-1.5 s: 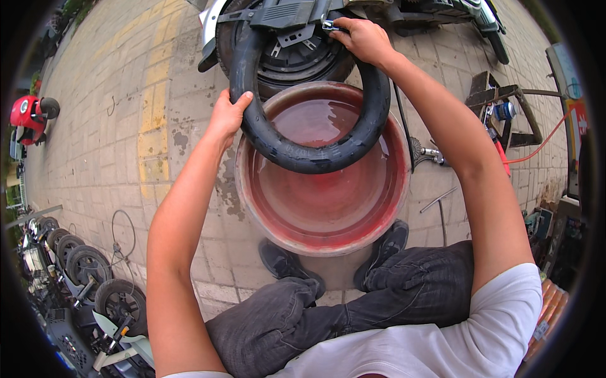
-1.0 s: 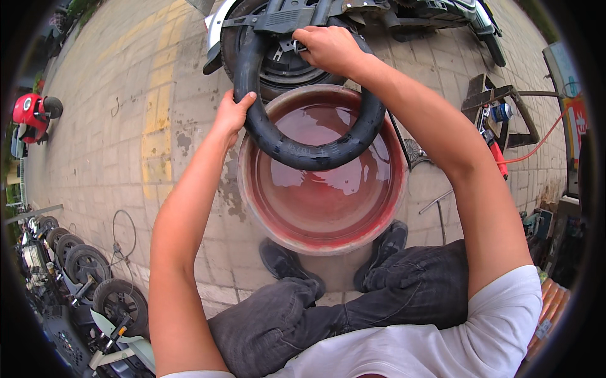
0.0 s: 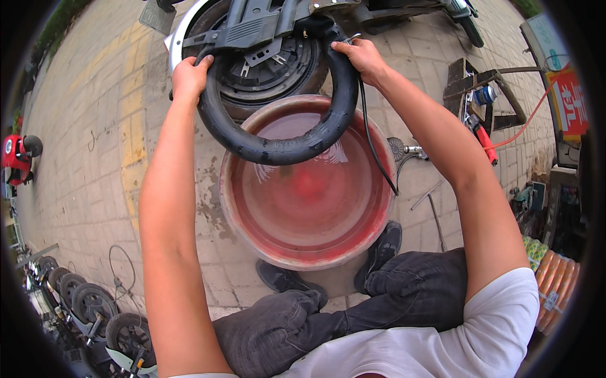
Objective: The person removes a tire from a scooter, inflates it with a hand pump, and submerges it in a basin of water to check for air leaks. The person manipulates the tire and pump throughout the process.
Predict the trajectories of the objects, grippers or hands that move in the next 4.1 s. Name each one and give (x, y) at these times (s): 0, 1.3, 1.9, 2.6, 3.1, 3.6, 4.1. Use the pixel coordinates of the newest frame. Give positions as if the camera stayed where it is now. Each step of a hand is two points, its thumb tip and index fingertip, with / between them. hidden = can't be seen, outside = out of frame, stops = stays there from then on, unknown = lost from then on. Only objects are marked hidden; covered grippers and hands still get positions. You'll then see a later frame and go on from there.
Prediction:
black rubber inner tube: (279, 152) (251, 146) (238, 168) (283, 173) (288, 173) (283, 172) (279, 175)
black air hose with metal chuck: (366, 123) (350, 103) (345, 113) (364, 117) (316, 123) (286, 114) (286, 116)
left hand: (211, 57)/(205, 66) (189, 57)/(179, 65) (191, 92)/(191, 104) (217, 111)/(201, 114) (244, 66)/(224, 53) (243, 64)/(240, 53) (245, 63)/(243, 55)
right hand: (332, 43)/(334, 47) (300, 28)/(300, 26) (293, 44)/(292, 41) (310, 42)/(320, 35) (263, 33)/(265, 53) (260, 43)/(252, 53) (242, 53)/(249, 56)

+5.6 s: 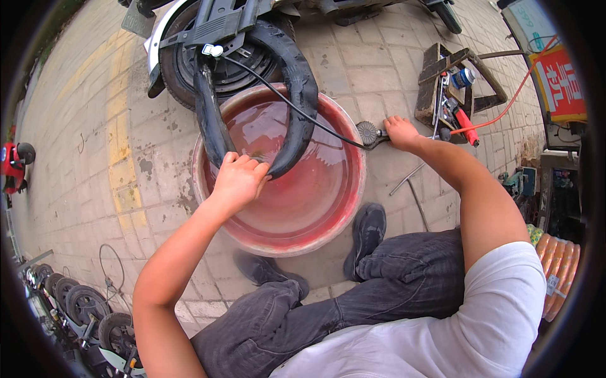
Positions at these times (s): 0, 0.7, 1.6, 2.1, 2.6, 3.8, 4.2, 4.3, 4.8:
black air hose with metal chuck: (289, 102) (289, 102) (268, 104) (263, 106) (282, 103) (287, 110) stops
left hand: (265, 178)/(265, 167) (261, 166)/(257, 152) (217, 62)/(214, 53) (217, 62)/(218, 54) (221, 61)/(219, 56) (221, 60)/(220, 55) (202, 77)/(182, 70) (203, 82)/(184, 81) (206, 97)/(199, 105)
right hand: (392, 137)/(387, 127) (391, 137)/(388, 122) (225, 59)/(223, 53) (218, 61)/(229, 54) (216, 56)/(219, 44) (219, 38)/(228, 49) (251, 51)/(264, 47) (337, 75)/(342, 69) (385, 140)/(384, 115)

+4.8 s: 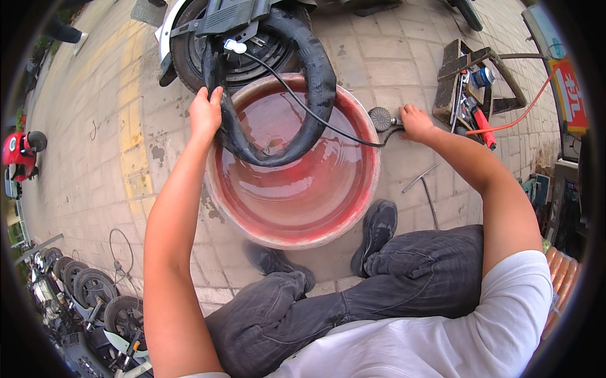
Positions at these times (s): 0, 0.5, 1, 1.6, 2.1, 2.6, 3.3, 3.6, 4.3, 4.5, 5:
black rubber inner tube: (270, 159) (278, 152) (276, 154) (273, 154) (281, 165) (283, 178) (285, 172) (287, 170) (283, 173) (269, 177) (254, 174)
left hand: (220, 86)/(213, 93) (225, 96)/(208, 102) (222, 100)/(199, 105) (223, 97)/(202, 102) (236, 110)/(214, 116) (250, 129)/(242, 134) (256, 132)/(249, 136) (259, 131)/(250, 129) (251, 124)/(231, 125) (227, 128)/(205, 132) (306, 136)/(282, 128)
right hand: (402, 137)/(402, 111) (404, 134)/(403, 121) (404, 135)/(403, 121) (361, 188)/(353, 175) (326, 89)/(343, 92) (313, 118)/(320, 115) (311, 119)/(314, 111) (310, 117)/(315, 112) (310, 116)/(314, 110) (308, 112)/(306, 112) (308, 105)/(301, 105)

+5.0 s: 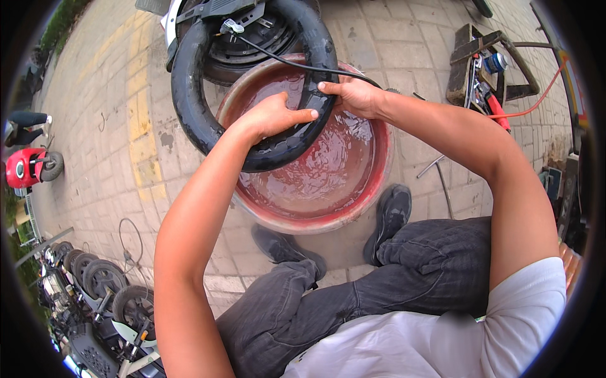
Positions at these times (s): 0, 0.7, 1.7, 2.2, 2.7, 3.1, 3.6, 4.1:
black rubber inner tube: (263, 156) (257, 173) (295, 160) (286, 163) (294, 154) (283, 164) (274, 169) (276, 176)
left hand: (316, 116)/(292, 109) (311, 150)/(282, 138) (328, 143)/(302, 132) (318, 135)/(292, 126) (316, 111)/(324, 121) (315, 132)/(298, 130) (319, 128)/(304, 122) (328, 145)/(319, 131)
right hand: (318, 85)/(311, 85) (306, 89)/(290, 105) (259, 116)/(273, 109) (285, 33)/(273, 16) (359, 4)/(365, 4) (323, 116)/(342, 116) (303, 62)/(297, 61) (302, 67)/(292, 74)

